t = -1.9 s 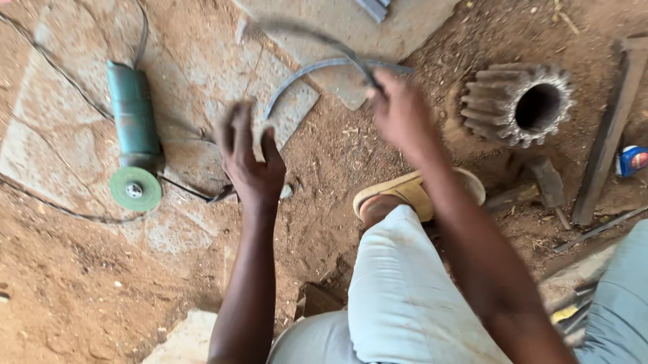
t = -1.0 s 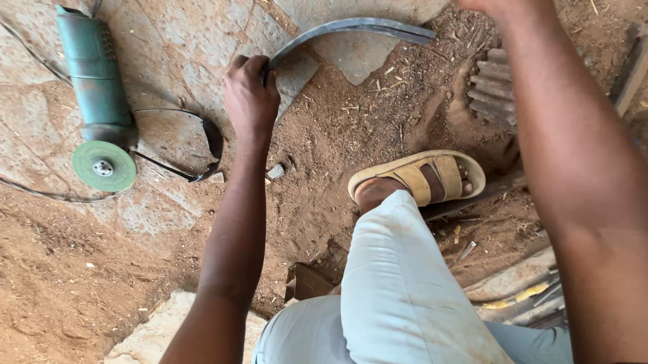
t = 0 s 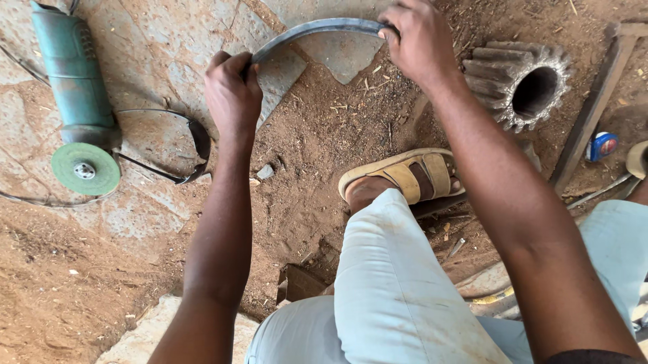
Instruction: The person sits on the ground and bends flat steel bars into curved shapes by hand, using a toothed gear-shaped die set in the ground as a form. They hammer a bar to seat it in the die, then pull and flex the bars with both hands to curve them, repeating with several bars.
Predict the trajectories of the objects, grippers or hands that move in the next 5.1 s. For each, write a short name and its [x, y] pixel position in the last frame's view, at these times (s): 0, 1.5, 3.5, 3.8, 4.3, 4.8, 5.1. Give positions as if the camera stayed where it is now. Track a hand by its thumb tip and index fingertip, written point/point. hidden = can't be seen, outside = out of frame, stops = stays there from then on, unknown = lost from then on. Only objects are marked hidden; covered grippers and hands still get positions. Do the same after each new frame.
curved steel bar: [324, 24] [324, 30] [319, 27] [319, 28] [320, 30] [485, 22] [512, 115]
left hand: [254, 65]/[250, 57] [257, 70]/[253, 63] outside/[211, 4] [265, 94]/[269, 88] [334, 140]/[336, 132] [410, 97]/[398, 59] [423, 176]/[425, 131]
right hand: [384, 25]/[385, 23] [396, 41]/[399, 31] [390, 32]/[392, 29] [392, 32]/[392, 28] [287, 37]/[273, 37] [507, 1]/outside [556, 121]/[550, 117]

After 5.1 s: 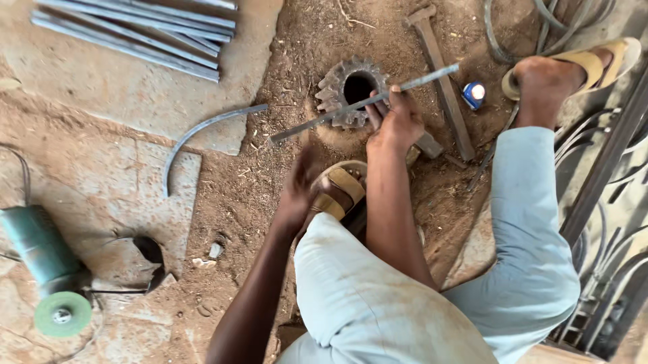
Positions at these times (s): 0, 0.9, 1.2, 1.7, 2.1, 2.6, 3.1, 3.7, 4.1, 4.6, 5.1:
curved steel bar: [364, 102] [330, 90] [330, 90] [338, 91] [339, 92] [337, 95] [326, 99] [326, 96] [311, 108] [255, 58] [191, 111]
wooden-handled hammer: [413, 156] [391, 180] [412, 179] [586, 154] [395, 132] [616, 171] [511, 127] [403, 159] [411, 199] [396, 222] [396, 222]
left hand: [326, 181]/[312, 148] [282, 68]/[287, 93] [285, 73]/[295, 94] [303, 87]/[310, 109] [305, 89]/[311, 102] [306, 100]/[313, 116] [295, 97]/[299, 109] [296, 90]/[298, 102] [249, 79]/[259, 104] [243, 205]/[246, 179] [159, 170]/[148, 162]
right hand: [395, 89]/[391, 88] [378, 192]/[390, 194] [405, 181]/[401, 183] [539, 182]/[546, 144] [381, 156]/[393, 153] [515, 158]/[523, 130] [485, 149]/[485, 142] [395, 185]/[395, 185] [398, 192]/[418, 177] [245, 68]/[237, 58] [191, 109]/[185, 112]

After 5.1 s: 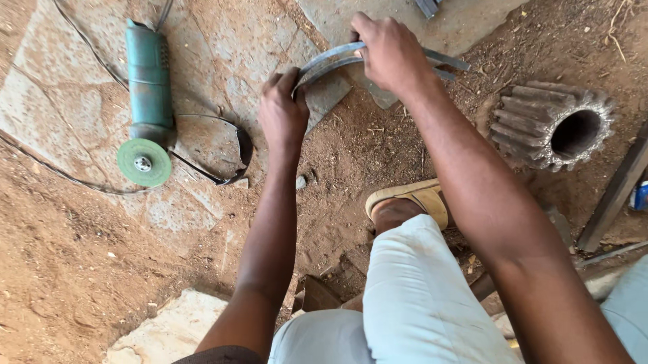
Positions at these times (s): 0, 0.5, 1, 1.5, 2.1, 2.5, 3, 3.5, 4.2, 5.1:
curved steel bar: [370, 44] [361, 57] [367, 55] [369, 57] [368, 58] [367, 57] [368, 57] [367, 57] [354, 57] [353, 46]
left hand: [301, 86]/[296, 71] [305, 92]/[301, 79] [307, 86]/[305, 81] [306, 86]/[304, 83] [304, 99]/[294, 80] [293, 122]/[278, 103] [295, 107]/[290, 99] [293, 105]/[291, 100] [303, 108]/[297, 92] [304, 82]/[303, 76]
right hand: [368, 40]/[360, 40] [378, 64]/[376, 53] [439, 73]/[438, 62] [439, 75]/[439, 65] [437, 75]/[439, 66] [449, 79]/[453, 69] [451, 76]/[454, 70] [452, 75]/[455, 69] [412, 74]/[415, 51] [377, 49]/[376, 42]

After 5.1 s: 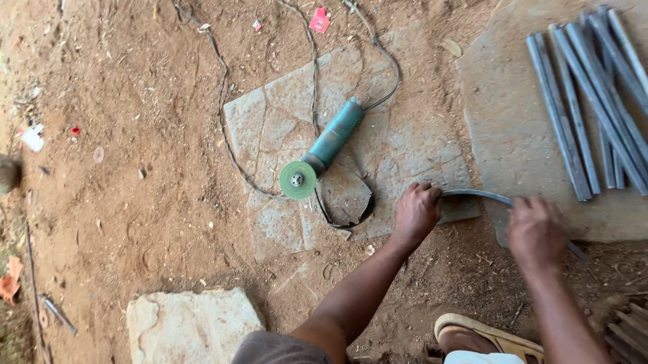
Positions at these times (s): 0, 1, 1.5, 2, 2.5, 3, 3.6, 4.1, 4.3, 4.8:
curved steel bar: [496, 196] [493, 200] [504, 204] [500, 203] [501, 203] [600, 281] outside outside outside outside
left hand: [438, 200]/[440, 195] [433, 201]/[434, 193] [430, 200]/[430, 192] [431, 199]/[430, 193] [430, 199]/[428, 193] [526, 275]/[518, 267] [577, 337]/[555, 328] [592, 354]/[591, 335] [584, 342]/[565, 337] [578, 332]/[548, 320]
right hand: [516, 209]/[517, 202] [503, 199]/[502, 198] [540, 226]/[543, 219] [553, 241]/[560, 235] [538, 225]/[544, 218] outside outside outside outside outside

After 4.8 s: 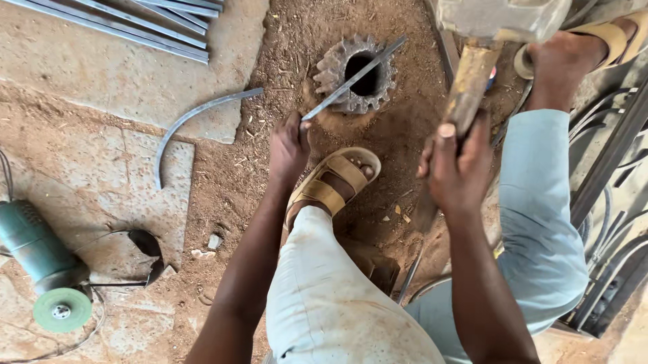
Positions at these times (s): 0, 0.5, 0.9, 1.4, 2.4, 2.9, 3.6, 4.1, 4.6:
curved steel bar: [349, 83] [341, 70] [267, 84] [194, 102] [190, 109] stops
wooden-handled hammer: [464, 101] [419, 163] [382, 138] stops
left hand: [309, 118]/[302, 130] [297, 108]/[294, 111] [214, 111]/[222, 128] [156, 150]/[147, 137] [158, 175]/[148, 168] [161, 181]/[151, 176] [160, 180]/[148, 174] [165, 132]/[161, 130] [165, 133]/[161, 132]
right hand: [444, 128]/[449, 121] [415, 156]/[411, 161] [339, 117]/[340, 80] [233, 85]/[237, 84] [252, 84]/[250, 79] stops

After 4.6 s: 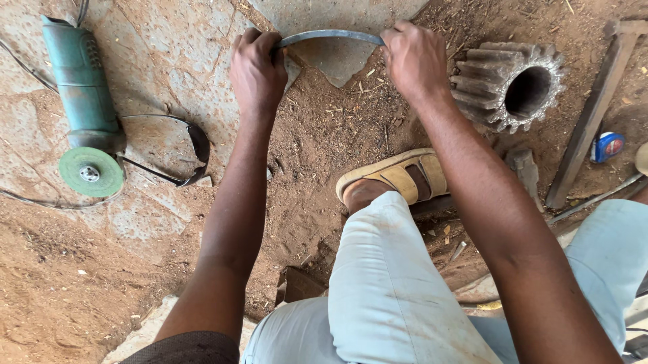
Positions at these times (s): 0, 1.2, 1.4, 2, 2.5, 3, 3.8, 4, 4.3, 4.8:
left hand: [279, 47]/[277, 44] [249, 98]/[239, 91] [245, 95]/[238, 90] [244, 93]/[240, 91] [246, 94]/[238, 92] [244, 94]/[240, 93] [245, 93]/[240, 92] [245, 93]/[239, 92] [244, 93]/[239, 90] [270, 55]/[261, 45]
right hand: [388, 37]/[387, 32] [403, 49]/[408, 39] [403, 48]/[408, 39] [402, 48]/[407, 39] [401, 53]/[408, 39] [404, 46]/[406, 40] [345, 34]/[344, 22] [344, 29]/[342, 20] [347, 25]/[345, 24] [347, 25]/[340, 15]

